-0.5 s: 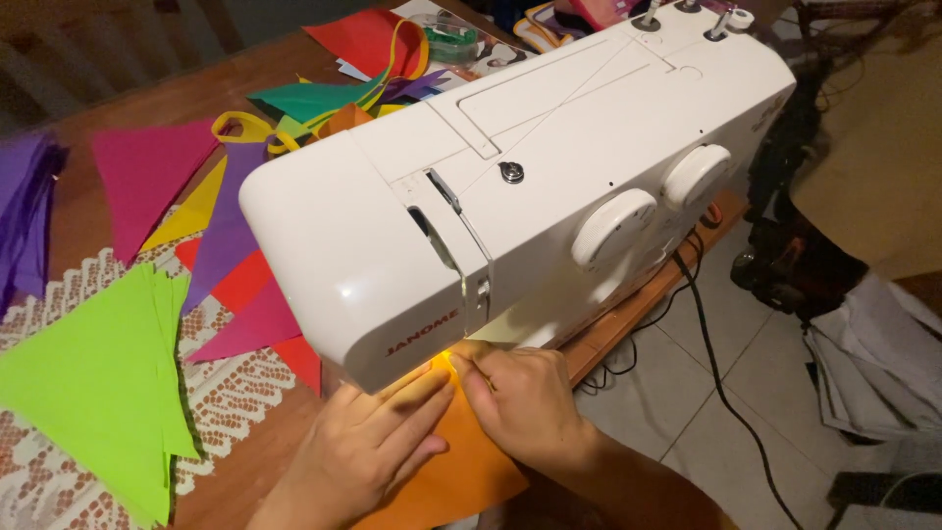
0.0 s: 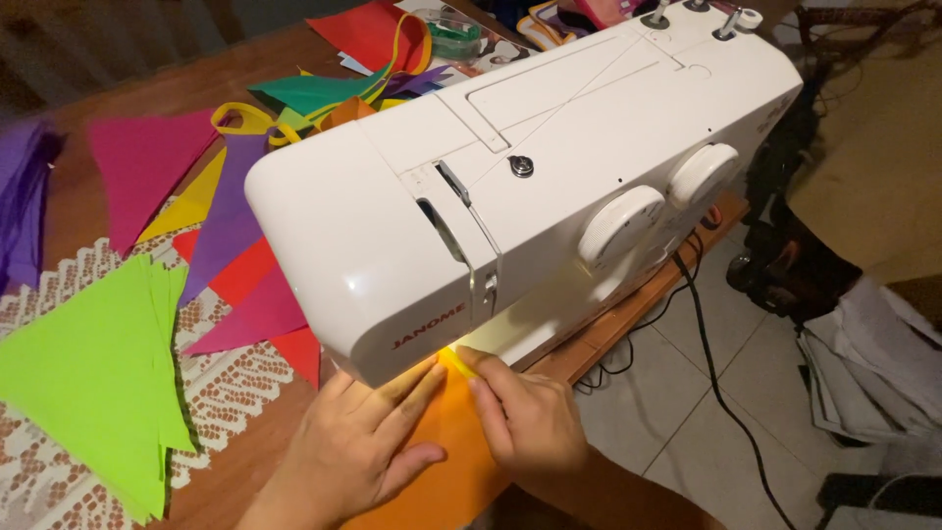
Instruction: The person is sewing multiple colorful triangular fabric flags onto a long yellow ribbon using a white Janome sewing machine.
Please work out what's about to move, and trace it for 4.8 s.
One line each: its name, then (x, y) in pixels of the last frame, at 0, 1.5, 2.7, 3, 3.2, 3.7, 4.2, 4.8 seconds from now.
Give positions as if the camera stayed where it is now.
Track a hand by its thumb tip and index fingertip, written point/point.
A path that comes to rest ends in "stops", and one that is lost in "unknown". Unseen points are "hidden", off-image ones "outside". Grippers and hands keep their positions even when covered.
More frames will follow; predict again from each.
orange triangular fabric flag: (453, 471) (445, 459) (434, 441) (427, 434) (433, 449) (451, 456) (462, 459) (457, 447)
long yellow ribbon: (459, 367) (457, 392) (441, 359) (434, 369) (441, 369) (474, 399) (455, 375) (445, 364)
left hand: (446, 451)/(438, 370) (445, 461)/(428, 371) (454, 467)/(424, 358) (446, 455)/(421, 357) (472, 497)/(428, 362) (430, 433)/(434, 386) (430, 422)/(440, 385) (438, 410)/(443, 375)
right hand: (479, 385)/(463, 353) (471, 418)/(467, 359) (460, 417)/(439, 357) (451, 412)/(436, 357) (453, 407)/(457, 397) (474, 409)/(452, 368) (456, 471)/(453, 367) (476, 448)/(455, 367)

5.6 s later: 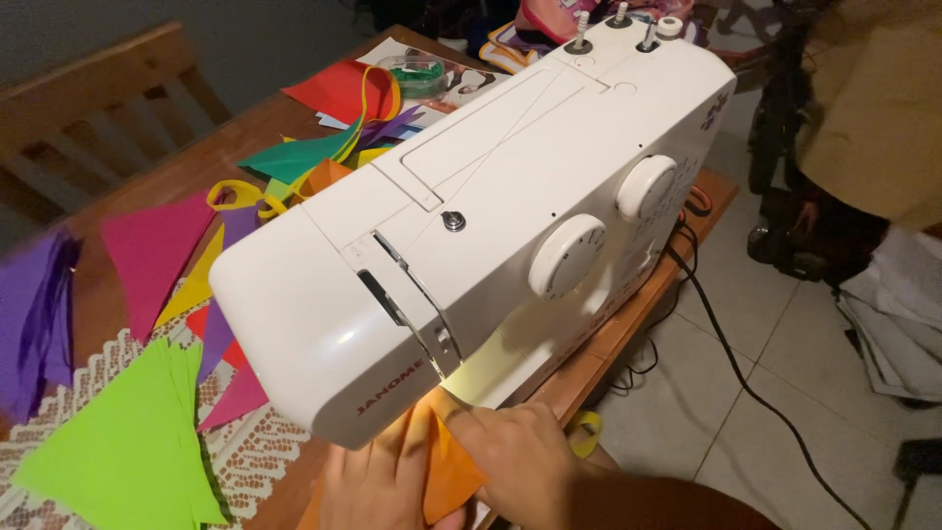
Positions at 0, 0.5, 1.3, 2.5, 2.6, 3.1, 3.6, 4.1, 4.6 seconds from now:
orange triangular fabric flag: (445, 471) (453, 459) (448, 460) (306, 464) (308, 463) (306, 468) (298, 458) (286, 444) (284, 435)
long yellow ribbon: (439, 405) (486, 446) (440, 400) (478, 439) (442, 407) (442, 401) (432, 391) (433, 399) (430, 407)
left hand: (466, 507)/(420, 404) (444, 470)/(437, 419) (461, 471)/(442, 404) (450, 465)/(436, 411) (448, 465)/(433, 413) (455, 471)/(440, 403) (448, 462)/(426, 399) (439, 460)/(415, 399) (447, 463)/(417, 397)
right hand: (475, 462)/(456, 420) (501, 474)/(453, 398) (487, 447)/(446, 401) (470, 437)/(446, 396) (470, 436)/(443, 397) (477, 436)/(448, 409) (463, 445)/(434, 398) (453, 437)/(447, 410) (472, 454)/(444, 393)

